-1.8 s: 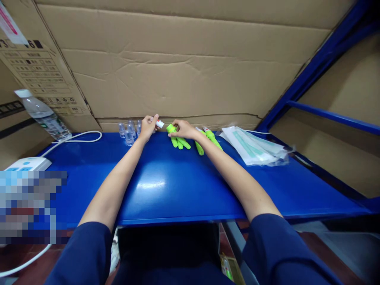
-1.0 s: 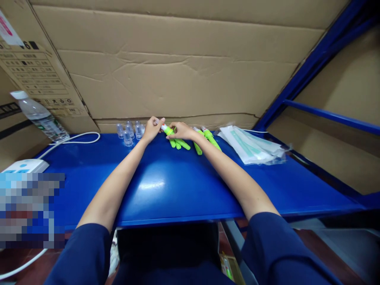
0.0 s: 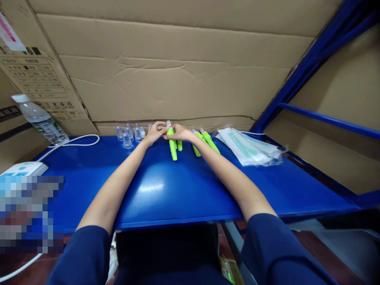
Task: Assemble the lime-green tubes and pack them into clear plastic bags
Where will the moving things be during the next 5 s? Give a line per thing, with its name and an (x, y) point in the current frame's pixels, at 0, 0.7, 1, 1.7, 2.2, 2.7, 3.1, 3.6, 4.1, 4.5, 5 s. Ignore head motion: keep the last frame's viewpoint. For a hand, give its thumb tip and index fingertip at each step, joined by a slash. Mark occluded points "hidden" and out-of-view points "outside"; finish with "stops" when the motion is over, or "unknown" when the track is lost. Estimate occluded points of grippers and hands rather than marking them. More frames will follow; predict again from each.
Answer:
lime-green tube: (172, 145) (169, 147) (168, 147) (168, 149) (169, 150) (169, 150) (170, 150) (171, 150) (172, 149) (173, 146) (180, 139)
small white tip insert: (169, 124) (166, 127) (166, 127) (165, 128) (165, 129) (165, 130) (165, 129) (164, 130) (165, 129) (164, 126) (179, 118)
right hand: (166, 139)/(171, 137) (161, 141)/(171, 146) (161, 135)/(169, 144) (161, 138)/(169, 145) (161, 139)/(169, 146) (161, 141)/(170, 147) (161, 140)/(169, 147) (161, 140)/(170, 147) (161, 139)/(170, 146) (163, 136)/(172, 142) (176, 129)/(180, 133)

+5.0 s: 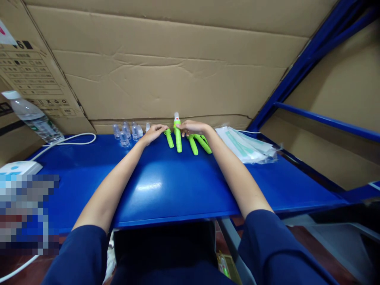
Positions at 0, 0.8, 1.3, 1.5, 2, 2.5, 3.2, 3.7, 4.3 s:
lime-green tube: (178, 137) (185, 141) (185, 144) (188, 144) stops
lime-green tube: (178, 144) (178, 144) (178, 144) (178, 144) (176, 140) (172, 144) (168, 148) (167, 147) (171, 153)
lime-green tube: (169, 139) (169, 139) (169, 139) (169, 139) (169, 139) (164, 137) (159, 138) stops
small white tip insert: (176, 116) (182, 124) (180, 130) hidden hidden hidden (181, 129) stops
left hand: (167, 127)/(169, 129) (170, 133)/(172, 134) (159, 131)/(160, 126) (155, 131)/(154, 122) (153, 131)/(153, 123) (150, 130)/(154, 127) (152, 129)/(153, 125) (153, 130)/(154, 128) (153, 131)/(153, 130)
right hand: (174, 127)/(178, 131) (176, 134)/(185, 136) (177, 134)/(184, 133) (177, 128)/(177, 127) (175, 135)/(175, 135) (169, 143)/(166, 134) (162, 149)/(160, 140) (160, 148)/(161, 141) (164, 152)/(164, 143)

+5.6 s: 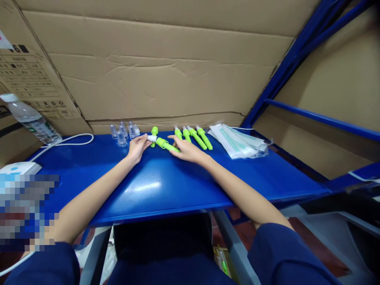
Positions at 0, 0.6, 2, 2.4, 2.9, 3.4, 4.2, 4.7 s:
lime-green tube: (167, 146) (172, 141) (174, 139) (173, 138) (172, 138) (173, 139) (167, 153) (168, 160)
small white tip insert: (152, 139) (156, 137) (158, 139) (155, 138) (152, 137) (154, 138) (158, 137) (164, 143)
left hand: (147, 134)/(147, 137) (153, 135)/(150, 137) (157, 138)/(155, 138) (155, 137)/(150, 136) (152, 134)/(148, 137) (154, 138)/(151, 136) (156, 149)/(156, 132) (158, 154)/(163, 145)
right hand: (171, 151)/(166, 138) (177, 144)/(173, 134) (179, 141)/(178, 136) (185, 142)/(179, 133) (180, 142)/(180, 137) (181, 142)/(181, 136) (168, 162)/(167, 141) (166, 165)/(163, 145)

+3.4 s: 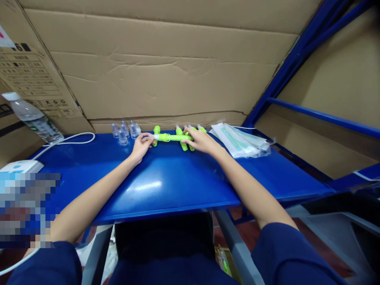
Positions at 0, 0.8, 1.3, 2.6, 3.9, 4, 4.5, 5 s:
lime-green tube: (174, 138) (169, 152) (169, 159) (175, 144) (174, 137) stops
small white tip insert: (156, 137) (159, 136) (165, 142) (173, 130) (171, 127) stops
left hand: (155, 137)/(152, 135) (158, 148)/(157, 131) (159, 153)/(164, 144) (156, 149)/(161, 147) (150, 139)/(153, 137) (149, 135)/(151, 134) (146, 128)/(148, 128) (140, 126)/(138, 124)
right hand: (182, 141)/(183, 135) (169, 161)/(168, 140) (167, 164)/(164, 144) (176, 155)/(173, 151) unknown

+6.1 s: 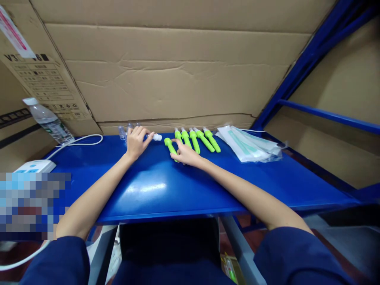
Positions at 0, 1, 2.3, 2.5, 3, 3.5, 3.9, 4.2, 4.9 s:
lime-green tube: (172, 149) (174, 138) (172, 142) (168, 148) stops
left hand: (153, 132)/(149, 136) (147, 127)/(149, 133) (151, 129)/(151, 128) (156, 131)/(153, 126) (164, 140)/(156, 122) (165, 139)/(154, 127) (160, 133)/(157, 125) (155, 131)/(157, 122) (136, 135)/(136, 124)
right hand: (171, 154)/(170, 141) (185, 141)/(183, 136) (179, 149)/(178, 143) (172, 157)/(173, 150) (171, 159)/(170, 149) (169, 159)/(170, 143) (170, 159)/(171, 138) (172, 156)/(171, 136) (172, 158)/(166, 140)

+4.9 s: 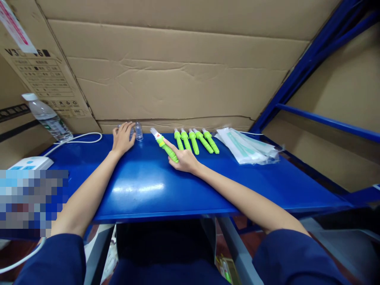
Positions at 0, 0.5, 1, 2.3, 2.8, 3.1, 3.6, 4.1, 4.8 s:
lime-green tube: (169, 150) (169, 151) (169, 150) (172, 148) (176, 143) (174, 148) (173, 147) (176, 140) (174, 140)
small white tip insert: (155, 133) (156, 134) (156, 135) (162, 133) (163, 128) (160, 134) (157, 140) (158, 142) (155, 138)
clear plastic cap: (139, 132) (140, 136) (146, 140) (152, 140) (147, 134) (146, 132) (155, 139) (156, 143) (153, 138)
left hand: (136, 134)/(136, 124) (140, 135)/(142, 125) (146, 135)/(146, 131) (153, 146)/(155, 132) (151, 137)/(142, 129) (147, 130)/(139, 128) (160, 144)/(153, 136) (163, 147)/(163, 140) (161, 143)/(160, 133)
right hand: (171, 158)/(166, 140) (170, 158)/(166, 140) (170, 158)/(166, 140) (173, 155)/(171, 135) (178, 152)/(172, 135) (178, 155)/(169, 138) (178, 152)/(175, 137) (182, 140)/(180, 135) (184, 140)/(184, 144)

